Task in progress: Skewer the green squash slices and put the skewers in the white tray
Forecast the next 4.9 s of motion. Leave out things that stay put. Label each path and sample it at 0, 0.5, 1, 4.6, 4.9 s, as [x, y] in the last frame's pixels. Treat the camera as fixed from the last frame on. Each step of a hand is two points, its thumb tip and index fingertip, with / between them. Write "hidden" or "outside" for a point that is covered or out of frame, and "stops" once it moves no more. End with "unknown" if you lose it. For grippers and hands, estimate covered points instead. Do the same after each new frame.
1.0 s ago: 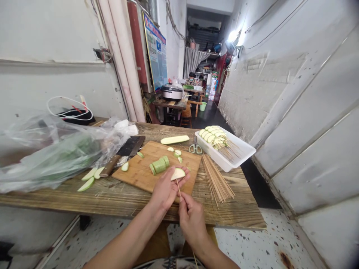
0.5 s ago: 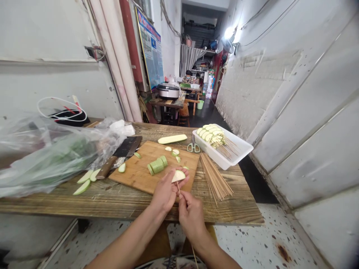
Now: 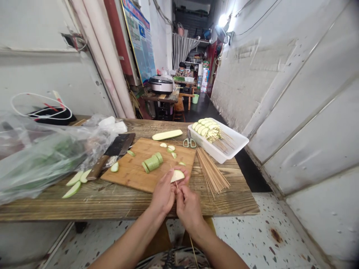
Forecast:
bamboo skewer: [181, 202] [179, 194] [180, 189] hidden hidden
left hand: [175, 169]/[180, 170] [173, 169]/[178, 169] [179, 172]/[184, 173] [164, 151]/[166, 145] [158, 153]/[168, 149]

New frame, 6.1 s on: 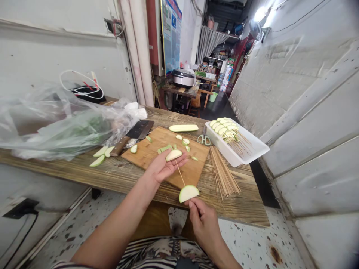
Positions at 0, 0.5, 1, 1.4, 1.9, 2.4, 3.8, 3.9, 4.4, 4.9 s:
bamboo skewer: [184, 184] [185, 184] [184, 185] [184, 185] [184, 185] [185, 185] [187, 183] [187, 183] [190, 184] [193, 185]
half-moon squash slice: [188, 193] [189, 193] [189, 194] [188, 194] [189, 194] [188, 193] [190, 191] [190, 191] [192, 187] [193, 183]
half-moon squash slice: [174, 155] [175, 155] [174, 155] [174, 155] [174, 156] [176, 156] [183, 160] [182, 160] [187, 167] [192, 171]
left hand: [172, 150]/[178, 148] [173, 150]/[180, 149] [173, 150]/[180, 149] [173, 150]/[180, 150] [173, 150]/[181, 150] [176, 150]/[183, 151] [184, 154]/[189, 154] [184, 154]/[190, 155] [188, 160]/[193, 161] [194, 164]/[199, 165]
right hand: [191, 203]/[184, 207] [191, 203]/[184, 207] [191, 204]/[183, 207] [191, 204]/[184, 210] [190, 204]/[184, 210] [190, 204]/[183, 211] [192, 201]/[184, 207] [192, 201]/[184, 206] [192, 197]/[185, 203] [194, 191]/[187, 198]

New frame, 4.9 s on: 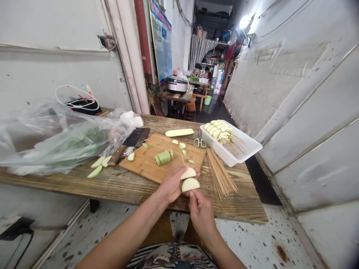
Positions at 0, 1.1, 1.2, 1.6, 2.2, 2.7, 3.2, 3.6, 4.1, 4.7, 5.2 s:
bamboo skewer: [190, 187] [193, 179] [193, 180] [185, 186] [180, 194] [181, 191] [182, 191] stops
half-moon squash slice: [190, 185] [195, 185] [195, 186] [188, 192] [184, 202] [184, 199] [185, 198] [185, 198] [185, 197] [185, 194] [186, 194]
half-moon squash slice: [188, 173] [193, 174] [192, 174] [183, 181] [178, 189] [178, 186] [180, 186] [180, 186] [180, 186] [181, 183] [181, 183]
half-moon squash slice: hidden [176, 147] [176, 144] [177, 160] [142, 148] [166, 160] [169, 162] [169, 162] [171, 164] [173, 163] [174, 166]
left hand: [190, 167]/[195, 167] [180, 155]/[178, 145] [180, 150]/[180, 141] [174, 156]/[180, 152] [140, 144]/[145, 143] [163, 157]/[167, 155] [167, 159]/[169, 157] [167, 160]/[170, 158] [169, 160]/[172, 159] [170, 159]/[173, 158] [172, 162]/[175, 160]
right hand: [192, 193]/[186, 200] [198, 194]/[192, 198] [197, 195]/[191, 200] [192, 202]/[185, 208] [188, 211]/[182, 219] [188, 208]/[182, 215] [189, 208]/[182, 213] [189, 207]/[184, 216] [189, 207]/[183, 215] [190, 204]/[185, 214] [190, 203]/[186, 214]

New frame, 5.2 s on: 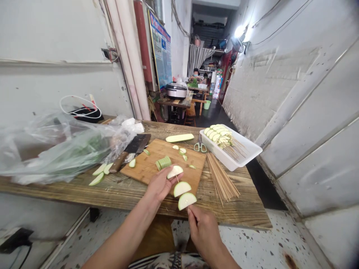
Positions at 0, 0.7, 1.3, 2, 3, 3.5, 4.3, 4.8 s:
bamboo skewer: [185, 195] [185, 194] [186, 192] [194, 186] [193, 188] [194, 187] [182, 194] [180, 193]
half-moon squash slice: [187, 200] [187, 200] [188, 197] [196, 190] [195, 192] [196, 193] [185, 200] [183, 200]
half-moon squash slice: [182, 188] [182, 188] [184, 185] [192, 179] [191, 182] [192, 182] [180, 188] [177, 188]
half-moon squash slice: [175, 172] [177, 175] [180, 175] [189, 169] [187, 173] [188, 173] [174, 178] [171, 178]
small squash slice: [146, 152] [146, 152] [146, 152] [146, 152] [146, 152] [146, 150] [164, 162] [165, 162]
left hand: [173, 167]/[175, 165] [175, 171]/[177, 170] [180, 171]/[182, 172] [158, 171]/[152, 161] [161, 170]/[156, 159] [152, 153]/[149, 149] [162, 163]/[167, 160] [163, 162]/[167, 160]
right hand: [191, 209]/[187, 220] [191, 209]/[187, 220] [191, 206]/[186, 214] [199, 200]/[193, 200] [198, 202]/[193, 202] [199, 202]/[194, 201] [190, 211]/[183, 206] [188, 211]/[181, 206]

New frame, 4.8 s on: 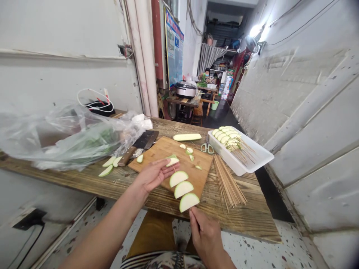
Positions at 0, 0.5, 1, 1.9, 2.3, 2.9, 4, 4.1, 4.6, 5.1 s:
bamboo skewer: [186, 194] [187, 194] [188, 195] [188, 195] [189, 195] [189, 195] [195, 189] [195, 188] [196, 197] [195, 197]
half-moon squash slice: [189, 202] [189, 201] [190, 202] [190, 202] [191, 202] [190, 202] [198, 197] [197, 195] stops
half-moon squash slice: [183, 189] [184, 189] [185, 189] [185, 190] [186, 190] [187, 190] [193, 184] [192, 182] stops
half-moon squash slice: [178, 178] [179, 178] [180, 178] [181, 179] [181, 179] [182, 178] [189, 172] [188, 171] stops
small squash slice: [173, 161] [175, 163] [176, 163] [178, 166] [180, 168] [181, 169] [184, 164] [184, 163] [186, 160] [187, 160]
left hand: [171, 161]/[175, 159] [172, 161]/[177, 159] [174, 162]/[178, 160] [176, 164]/[180, 163] [178, 166]/[181, 165] [179, 167]/[183, 166] [183, 169]/[189, 166] [182, 169]/[190, 167] [196, 180]/[204, 180] [200, 185]/[206, 187]
right hand: [194, 214]/[187, 208] [194, 213]/[187, 209] [195, 214]/[188, 209] [195, 214]/[187, 214] [195, 213]/[188, 215] [194, 213]/[187, 218] [205, 203]/[201, 210] [204, 202]/[200, 209] [200, 201]/[194, 207] [198, 208]/[190, 214]

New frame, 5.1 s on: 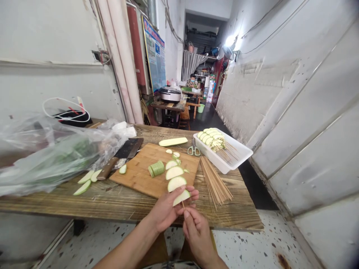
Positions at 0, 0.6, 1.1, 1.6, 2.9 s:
bamboo skewer: [182, 200] [181, 193] [178, 197] [181, 198] [176, 206]
half-moon squash slice: [181, 197] [183, 201] [180, 206] [183, 206] [180, 214]
half-moon squash slice: [177, 183] [178, 181] [174, 186] [182, 192] [173, 200]
half-moon squash slice: [174, 173] [176, 171] [170, 173] [174, 172] [168, 187]
small squash slice: [171, 164] [173, 162] [165, 166] [170, 163] [160, 172]
left hand: [185, 187]/[192, 188] [187, 190]/[196, 190] [177, 176]/[184, 175] [184, 182]/[191, 185] [159, 162]/[166, 165]
right hand: [184, 210]/[177, 218] [186, 209]/[180, 217] [186, 212]/[178, 221] [188, 212]/[180, 221] [185, 219]/[179, 230]

